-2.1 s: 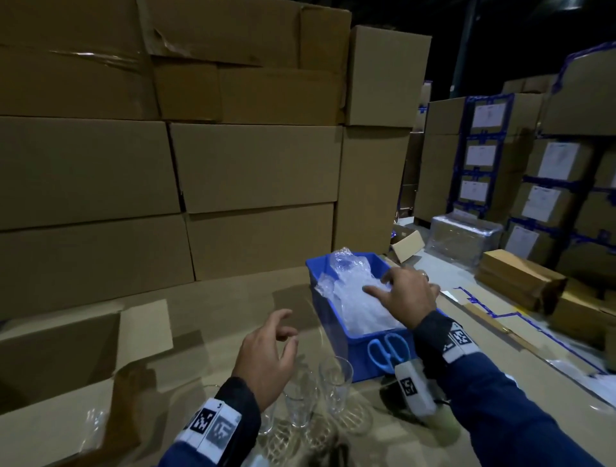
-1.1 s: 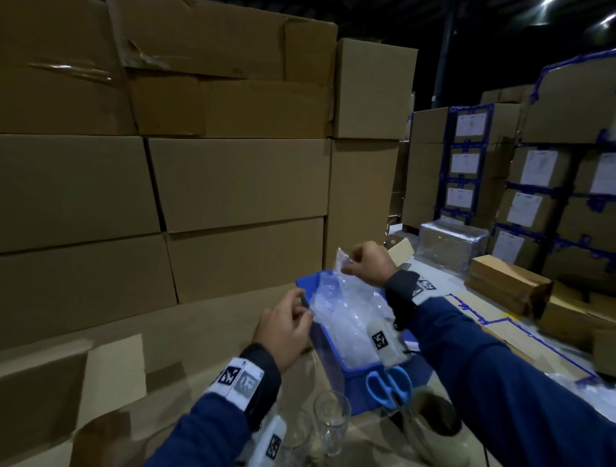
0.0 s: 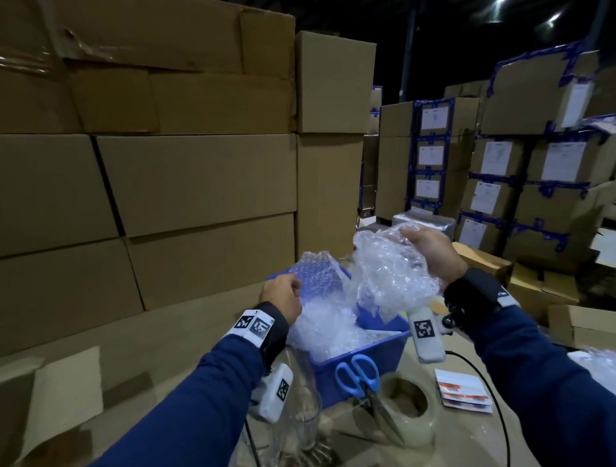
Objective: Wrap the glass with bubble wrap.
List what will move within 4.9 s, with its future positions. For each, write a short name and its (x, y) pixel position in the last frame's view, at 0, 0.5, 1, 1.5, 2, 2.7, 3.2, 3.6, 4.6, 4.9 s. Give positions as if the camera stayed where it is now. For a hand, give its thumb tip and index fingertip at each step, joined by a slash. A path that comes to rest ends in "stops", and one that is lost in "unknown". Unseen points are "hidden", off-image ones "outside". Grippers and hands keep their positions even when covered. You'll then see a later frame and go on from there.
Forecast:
bubble wrap sheet: (318, 294) (275, 300) (200, 428) outside outside outside outside outside outside outside
crumpled bubble wrap piece: (390, 272) (384, 295) (359, 357) (327, 410) outside outside outside outside outside outside
left hand: (289, 297)/(301, 291) (271, 294)/(257, 275) (168, 423)/(173, 419) outside outside outside outside outside outside outside
right hand: (404, 233)/(397, 238) (388, 246)/(373, 249) (342, 297)/(334, 292) (303, 334)/(299, 339) (251, 439)/(254, 444) (267, 460)/outside (281, 464)/outside outside outside outside

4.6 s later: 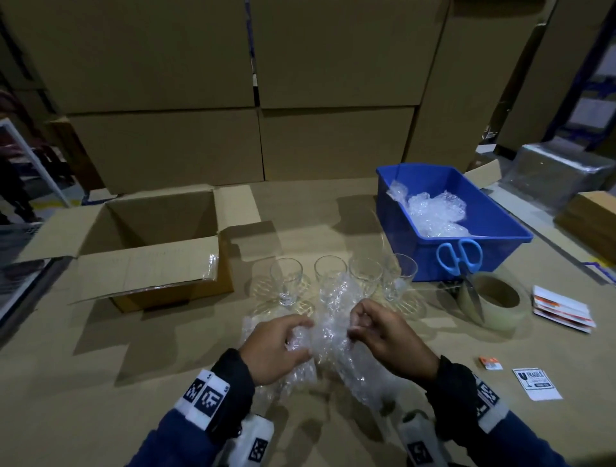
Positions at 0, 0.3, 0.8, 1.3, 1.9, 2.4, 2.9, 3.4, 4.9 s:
bubble wrap sheet: (289, 361) (284, 376) (279, 409) (271, 419) (257, 413) (266, 407) stops
crumpled bubble wrap piece: (346, 332) (346, 334) (327, 366) (322, 355) (371, 344) (333, 327) (332, 324) (321, 318) (298, 283)
thin clear plastic scrap: hidden hidden hidden hidden (393, 378) (398, 347) (396, 343) (413, 321) (367, 356)
left hand: (313, 352)/(318, 321) (319, 357)/(315, 351) (307, 361)/(305, 362) (305, 355)/(295, 364) (268, 358)/(269, 350) (325, 363)/(305, 310) (320, 341)/(293, 344) (282, 329)/(271, 337) (266, 282)/(266, 270)
right hand: (349, 326)/(353, 327) (324, 360)/(317, 334) (320, 356)/(324, 344) (317, 346)/(321, 347) (352, 311)/(362, 316) (359, 291)/(351, 277) (368, 308)/(366, 275) (398, 302)/(404, 297) (355, 305)/(366, 299)

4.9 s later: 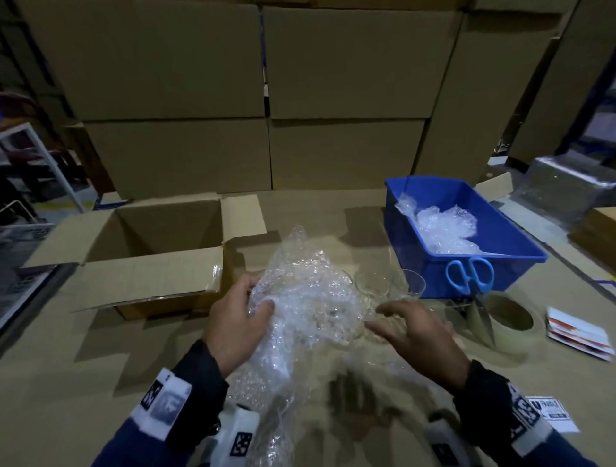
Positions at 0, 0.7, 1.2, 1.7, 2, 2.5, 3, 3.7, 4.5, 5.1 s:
clear drinking glass: hidden hidden hidden hidden (286, 294) (285, 297) (286, 294) (278, 296) (290, 337) (304, 370)
bubble wrap sheet: (265, 414) (265, 414) (265, 414) (265, 414) (265, 414) (265, 414) (265, 414) (265, 414) (228, 435) (235, 420)
crumpled bubble wrap piece: (303, 299) (302, 318) (314, 309) (315, 266) (290, 268) (280, 283) (282, 286) (278, 290) (287, 332) (301, 358)
left hand: (271, 296)/(272, 284) (290, 301)/(285, 301) (310, 317)/(306, 280) (292, 267)/(289, 259) (281, 285)/(276, 263) (296, 300)/(284, 279) (297, 304)/(283, 281) (290, 310)/(274, 283) (254, 400)/(229, 377) (260, 397)/(233, 369)
right hand: (362, 324)/(373, 317) (318, 377)/(312, 338) (326, 314)/(307, 300) (306, 295)/(291, 239) (302, 270)/(284, 265) (283, 278)/(279, 273) (291, 277)/(282, 252) (272, 274)/(282, 256) (273, 300)/(272, 321) (270, 355)/(284, 355)

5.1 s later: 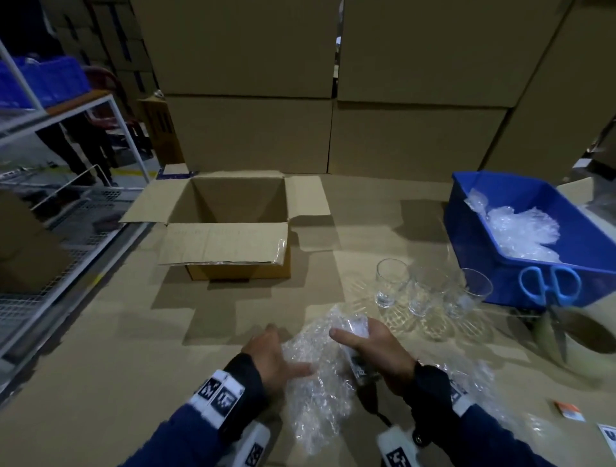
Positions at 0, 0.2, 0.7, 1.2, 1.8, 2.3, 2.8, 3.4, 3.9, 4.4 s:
clear drinking glass: (359, 350) (356, 355) (344, 345) (339, 342) (322, 340) (316, 337) (316, 338) (329, 324) (331, 326) (329, 320)
bubble wrap sheet: (318, 380) (310, 368) (295, 351) (293, 342) (290, 350) (288, 345) (304, 326) (327, 314) (331, 316) (329, 309)
crumpled bubble wrap piece: (357, 339) (354, 339) (343, 334) (338, 330) (320, 331) (313, 326) (312, 322) hidden hidden hidden
left hand: (313, 368)/(288, 338) (290, 356)/(278, 331) (279, 340)/(275, 355) (270, 335)/(261, 364) (278, 329)/(273, 351) (280, 320)/(277, 340) (301, 331)/(290, 325) (338, 321)/(316, 292) (338, 318)/(324, 329) (344, 308)/(337, 318)
right hand: (329, 331)/(338, 334) (330, 336)/(342, 332) (321, 324)/(332, 325) (318, 326)/(331, 318) (305, 317)/(319, 312) (296, 324)/(319, 327) (305, 322)/(329, 320) (338, 321)/(343, 333) (354, 321)/(350, 324) (344, 324)/(340, 339)

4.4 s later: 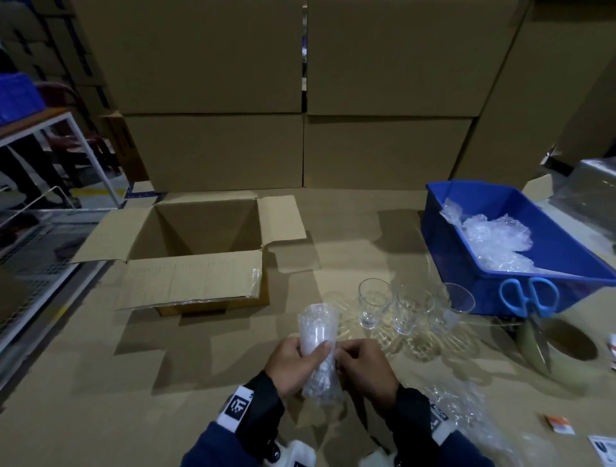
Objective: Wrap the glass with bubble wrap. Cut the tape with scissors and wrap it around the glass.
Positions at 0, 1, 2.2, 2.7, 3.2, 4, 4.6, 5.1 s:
clear drinking glass: (319, 352) (333, 369) (310, 421) (279, 414) (271, 411) (273, 378) (267, 373) (273, 409)
bubble wrap sheet: (319, 352) (333, 369) (310, 421) (279, 414) (271, 411) (273, 378) (267, 373) (273, 409)
crumpled bubble wrap piece: hidden hidden (305, 427) (276, 419) (268, 417) hidden hidden hidden
blue-handled scissors: (533, 317) (535, 316) (383, 350) (350, 351) (337, 358) (338, 355) (333, 362) (338, 382)
roll of clear tape: (561, 351) (579, 348) (324, 366) (278, 378) stops
left hand: (334, 340)/(327, 347) (360, 386)/(343, 362) (322, 446)/(326, 367) (290, 460)/(280, 390) outside/(276, 400) (270, 422)/(288, 342) (263, 417)/(278, 354) (268, 459)/(284, 375)
right hand: (334, 354)/(331, 372) (565, 369)/(561, 356) (326, 381)/(317, 394) (377, 365)/(363, 345) (359, 372)/(360, 361) (363, 376)/(356, 353) (356, 381)/(350, 359) (355, 400)/(369, 394)

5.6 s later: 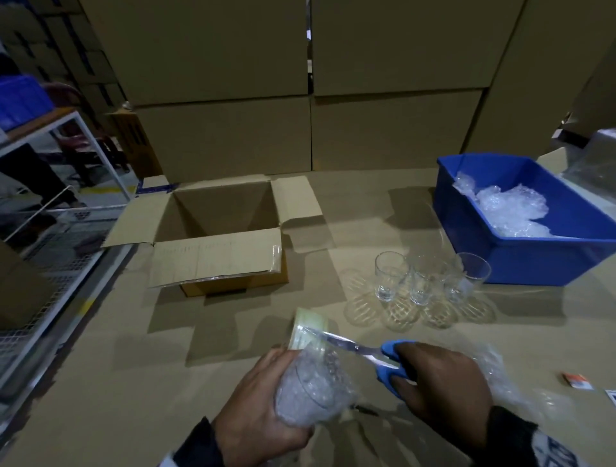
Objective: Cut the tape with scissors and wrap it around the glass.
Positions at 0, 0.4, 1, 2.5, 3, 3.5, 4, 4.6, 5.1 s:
clear drinking glass: (313, 387) (313, 379) (316, 361) (264, 366) (262, 364) (265, 370) (258, 400) stops
bubble wrap sheet: (313, 387) (313, 379) (316, 361) (264, 366) (262, 364) (265, 374) (258, 402) stops
blue-handled scissors: (366, 352) (372, 344) (370, 334) (363, 331) (356, 330) (347, 328) (331, 330) (332, 326) (334, 322)
roll of clear tape: (308, 327) (308, 327) (308, 327) (308, 327) (308, 327) (308, 327) (265, 347) (263, 347) (256, 342)
left hand: (311, 430)/(318, 355) (319, 428)/(326, 351) (314, 400)/(332, 334) (285, 368)/(265, 339) (287, 367)/(260, 332) (273, 346)/(278, 321) (286, 330)/(281, 316) (284, 325)/(281, 311) (296, 347)/(281, 307)
right hand: (386, 379)/(395, 368) (393, 348)/(400, 342) (390, 352)/(402, 334) (379, 383)/(399, 352) (367, 384)/(388, 350) (366, 382)/(385, 347) (362, 394)/(372, 355) (359, 380)/(375, 343) (353, 357)/(363, 319)

